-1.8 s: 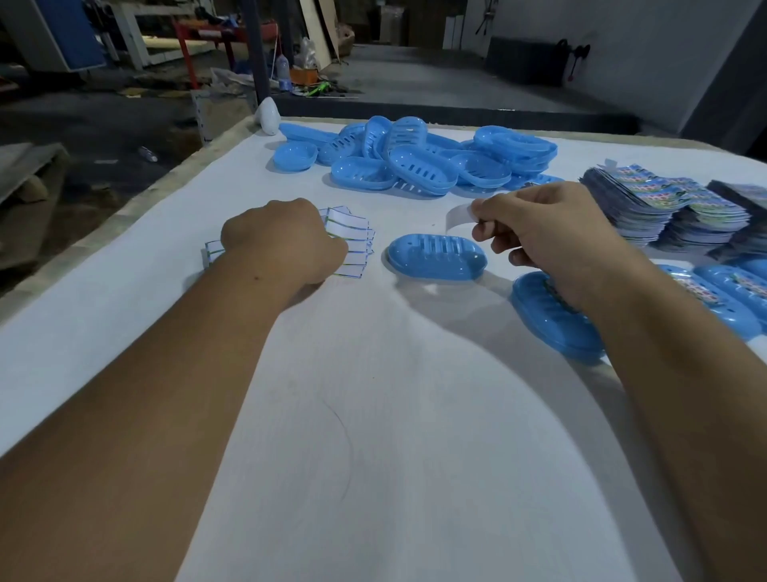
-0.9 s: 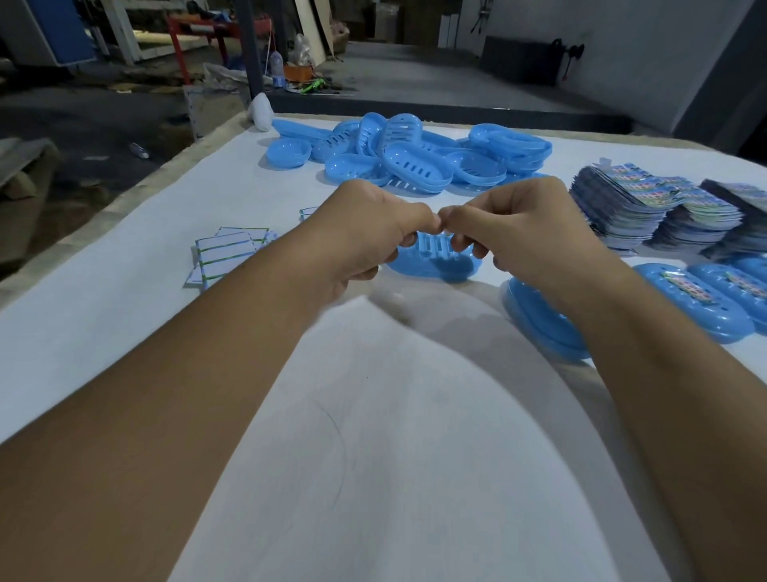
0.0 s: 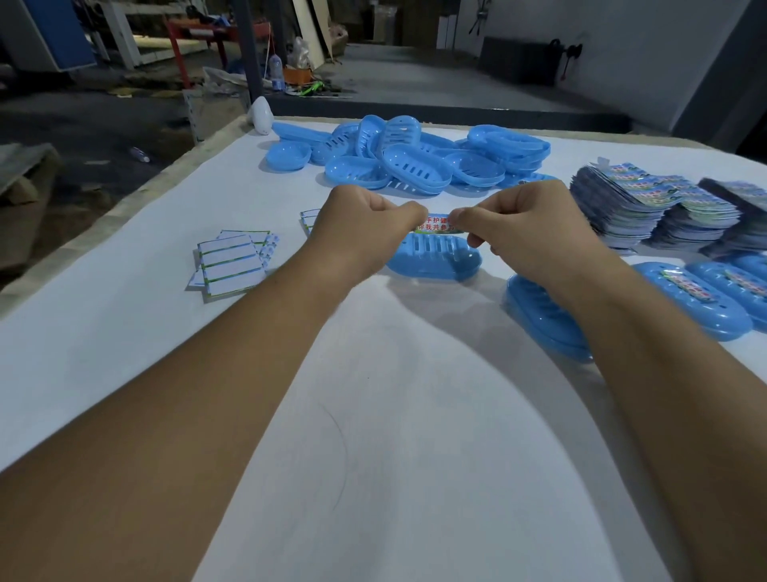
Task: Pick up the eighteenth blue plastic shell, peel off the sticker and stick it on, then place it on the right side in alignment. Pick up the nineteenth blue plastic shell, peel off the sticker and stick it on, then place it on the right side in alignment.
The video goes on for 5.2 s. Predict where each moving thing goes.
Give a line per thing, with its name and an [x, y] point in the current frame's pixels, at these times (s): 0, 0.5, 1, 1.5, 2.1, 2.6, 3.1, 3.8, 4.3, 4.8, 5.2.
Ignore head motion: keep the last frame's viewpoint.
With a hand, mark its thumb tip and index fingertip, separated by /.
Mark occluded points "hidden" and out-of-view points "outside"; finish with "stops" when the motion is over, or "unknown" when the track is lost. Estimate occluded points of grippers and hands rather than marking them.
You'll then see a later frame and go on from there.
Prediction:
blue slotted plastic shell: [431, 257] [431, 257] [431, 257] [431, 257] [431, 257] [434, 269] [471, 307] [543, 318] stops
blue slotted plastic shell: [416, 166] [416, 166] [416, 166] [416, 166] [416, 166] [416, 166] [416, 166] [416, 166] [416, 166] [442, 169] [430, 161]
small colorful sticker: [436, 223] [432, 242] [431, 243] [435, 243] [430, 245] [438, 256] hidden hidden hidden hidden hidden
left hand: [422, 210]/[400, 236] [424, 226]/[399, 246] [419, 229]/[392, 245] [423, 230]/[400, 243] [406, 212]/[385, 219] [389, 191]/[376, 188] [391, 195]/[380, 194] [393, 197]/[382, 198] [393, 183]/[391, 190] [444, 182]/[432, 176] [431, 140]/[430, 150]
right hand: [451, 207]/[467, 239] [440, 230]/[469, 247] [438, 233]/[473, 246] [440, 234]/[466, 250] [442, 225]/[471, 241] [410, 281]/[411, 213] [419, 283]/[460, 275] [478, 282]/[458, 261] [450, 261]/[448, 246] [451, 258]/[446, 243] [448, 255]/[447, 243]

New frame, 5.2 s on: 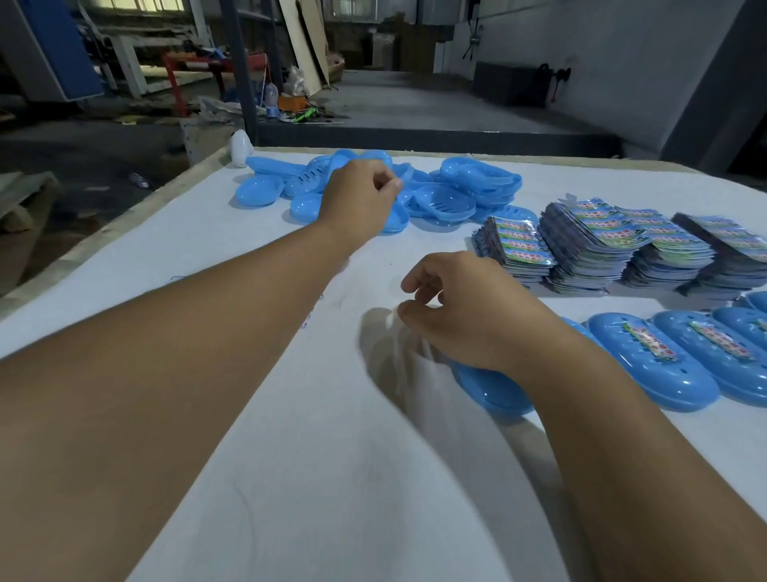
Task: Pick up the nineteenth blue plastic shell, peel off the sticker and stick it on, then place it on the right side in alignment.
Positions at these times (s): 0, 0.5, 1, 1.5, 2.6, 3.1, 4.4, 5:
blue slotted plastic shell: [394, 199] [373, 213] [374, 240] [364, 304] [331, 323] stops
colorful sticker sheet: hidden [520, 244] [520, 244] [520, 244] [507, 238] [522, 230] [401, 277] [393, 290]
left hand: [395, 178]/[395, 188] [330, 199]/[350, 190] [345, 226]/[355, 226] [380, 310]/[382, 258] [303, 213]/[318, 210] [348, 234]/[361, 244] [364, 228]/[374, 250] [380, 235]/[389, 248]
right hand: [402, 303]/[404, 289] [400, 258]/[432, 202] [391, 266]/[417, 228] [395, 312]/[399, 265] [542, 269]/[536, 286] [499, 212]/[502, 225] [414, 235]/[413, 226] [393, 234]/[386, 263]

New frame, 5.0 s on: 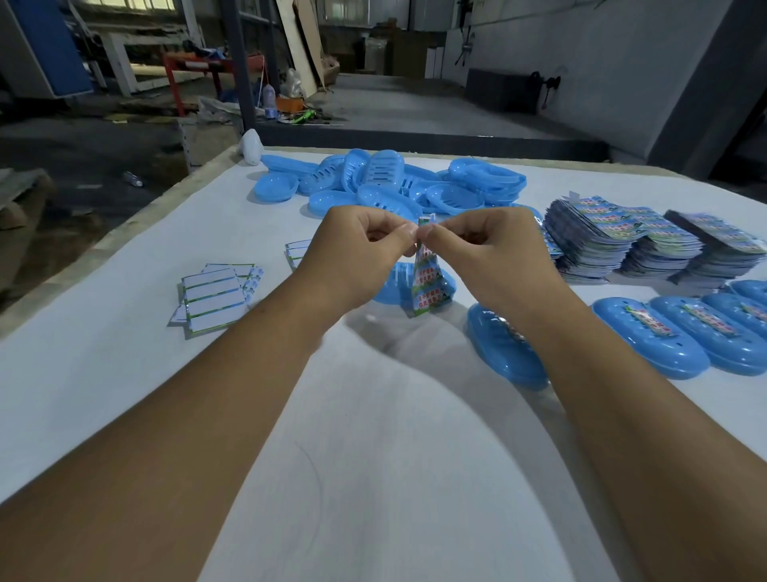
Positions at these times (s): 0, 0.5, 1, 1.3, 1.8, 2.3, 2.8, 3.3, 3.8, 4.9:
colorful sticker sheet: [427, 271] [433, 274] [438, 282] [443, 292] [442, 288] [396, 276] [339, 300] [346, 318] stops
small colorful sticker: [425, 232] [424, 235] [426, 239] [426, 243] [427, 245] [428, 235] [434, 245] [424, 251] [427, 251] [414, 251]
left hand: [409, 225]/[417, 236] [415, 228]/[419, 234] [415, 232]/[419, 239] [414, 237]/[419, 248] [420, 237]/[419, 249] [372, 214]/[375, 238] [322, 242]/[303, 259] [414, 236]/[402, 254] [426, 242]/[421, 259] [405, 239]/[387, 261]
right hand: [424, 223]/[418, 249] [428, 236]/[424, 258] [430, 238]/[426, 257] [429, 241]/[435, 263] [436, 244]/[436, 267] [440, 236]/[446, 252] [443, 246]/[446, 258] [430, 251]/[454, 273] [428, 249]/[441, 267] [426, 237]/[445, 266]

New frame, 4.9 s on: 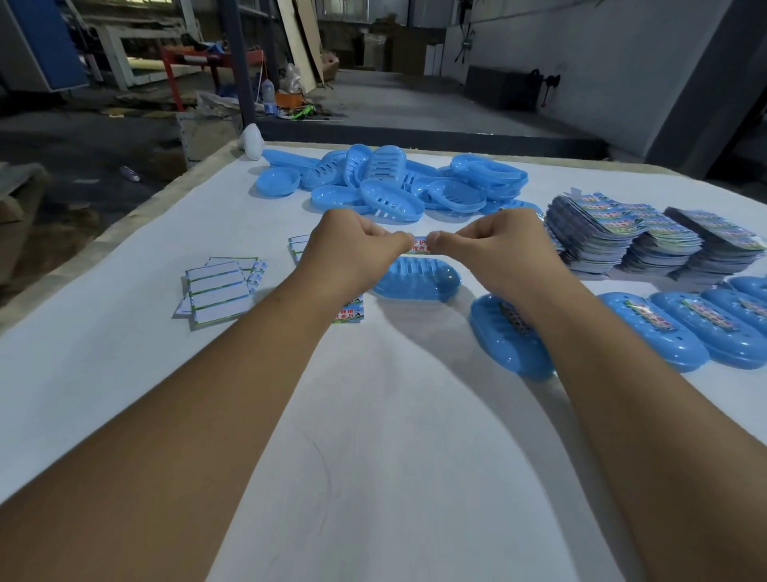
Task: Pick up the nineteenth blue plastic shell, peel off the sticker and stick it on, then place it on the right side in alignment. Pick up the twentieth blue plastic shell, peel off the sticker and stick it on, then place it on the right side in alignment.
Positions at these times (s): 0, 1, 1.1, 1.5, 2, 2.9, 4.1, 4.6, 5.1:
blue slotted plastic shell: [416, 278] [416, 278] [416, 278] [416, 278] [413, 279] [461, 348] [518, 348] stops
blue slotted plastic shell: [392, 200] [392, 200] [392, 200] [392, 200] [392, 200] [392, 200] [392, 200] [398, 205] [417, 203]
small colorful sticker: [418, 245] [415, 264] [415, 266] [412, 266] [408, 267] hidden hidden hidden hidden
left hand: [409, 233]/[391, 255] [401, 253]/[378, 262] [403, 254]/[380, 261] [408, 249]/[380, 252] [387, 226]/[370, 235] [385, 227]/[370, 237] [362, 210]/[369, 198] [370, 210]/[377, 191] [389, 175]/[400, 184]
right hand: [430, 231]/[448, 260] [420, 258]/[456, 263] [420, 259]/[457, 261] [422, 258]/[465, 251] [420, 252]/[427, 238] [399, 328]/[427, 290] [437, 272]/[440, 260] [440, 264]/[444, 257] [439, 257]/[448, 196]

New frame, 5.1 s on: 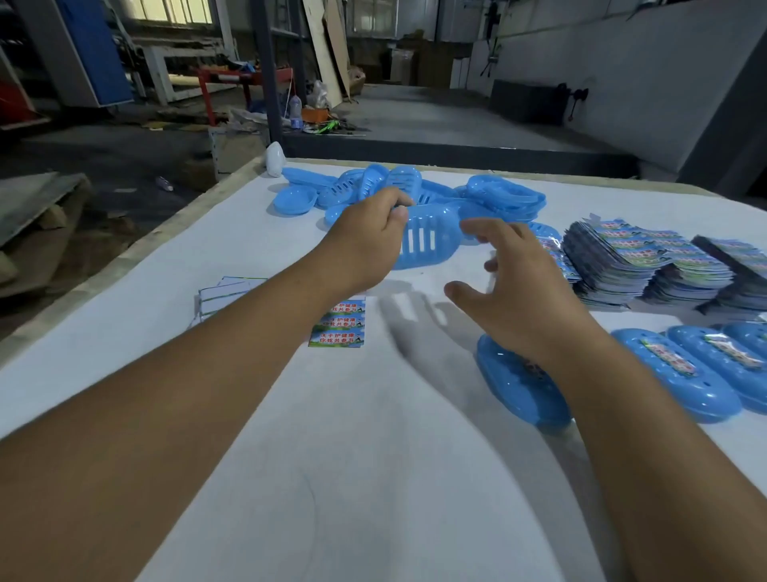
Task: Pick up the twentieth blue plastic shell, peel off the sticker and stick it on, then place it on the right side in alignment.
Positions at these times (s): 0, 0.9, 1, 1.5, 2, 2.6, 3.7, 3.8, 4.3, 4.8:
blue slotted plastic shell: [422, 235] [425, 314] [422, 315] [419, 318] [420, 328] stops
colorful sticker sheet: [342, 322] [342, 322] [343, 326] [341, 300] [416, 282] [431, 284] [403, 288] [396, 285] [350, 308] [350, 331]
small colorful sticker: hidden hidden hidden hidden [420, 268] [434, 269] [427, 275] [427, 274] [433, 275] [436, 279]
left hand: [399, 201]/[411, 209] [360, 278]/[324, 273] [371, 303]/[323, 280] [345, 269]/[337, 268] [411, 247]/[404, 265] [409, 253]/[412, 282] [376, 250]/[380, 270] [365, 249]/[368, 270] [324, 256]/[309, 265] [427, 266]/[418, 283]
right hand: [448, 284]/[458, 223] [428, 330]/[443, 278] [429, 330]/[444, 281] [422, 329]/[443, 282] [441, 264]/[460, 222] [451, 261]/[462, 258] [436, 263]/[443, 285] [437, 262]/[444, 284] [446, 267]/[446, 284] [449, 270]/[467, 294]

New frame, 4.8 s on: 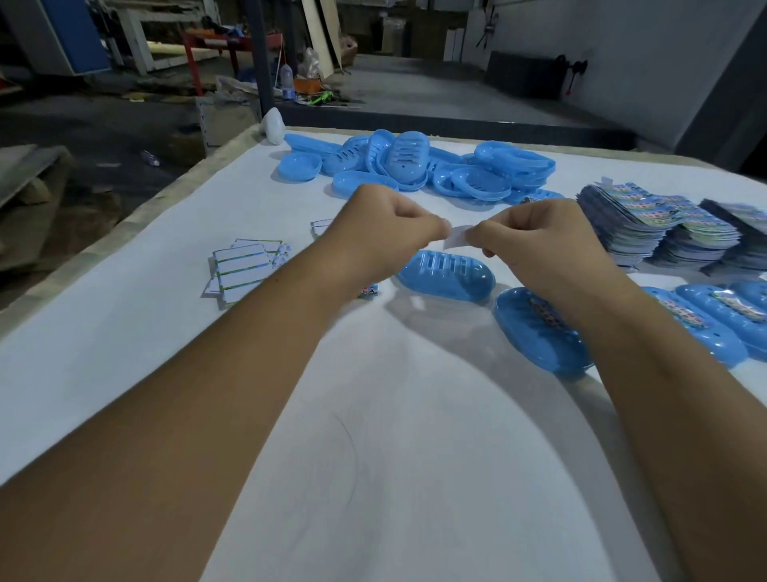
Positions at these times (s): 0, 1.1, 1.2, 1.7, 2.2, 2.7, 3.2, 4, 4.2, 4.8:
blue slotted plastic shell: [445, 275] [445, 275] [445, 275] [445, 275] [445, 275] [445, 275] [445, 275] [445, 275] [438, 276] [476, 331]
small colorful sticker: [457, 236] [455, 229] [456, 231] [453, 245] [446, 259] [447, 261] [449, 263] [445, 264] [445, 263] [458, 296]
left hand: [449, 223]/[439, 240] [444, 210]/[432, 228] [444, 213]/[432, 231] [451, 227]/[426, 250] [439, 243]/[412, 257] [437, 247]/[409, 254] [437, 248]/[412, 248] [408, 202]/[390, 215] [405, 199]/[386, 210] [412, 209]/[393, 217]
right hand: [470, 227]/[486, 252] [464, 216]/[471, 239] [467, 220]/[476, 247] [465, 232]/[496, 263] [456, 252]/[485, 274] [457, 252]/[481, 271] [456, 254]/[482, 271] [477, 234]/[478, 244] [433, 276]/[428, 230] [417, 313]/[453, 284]

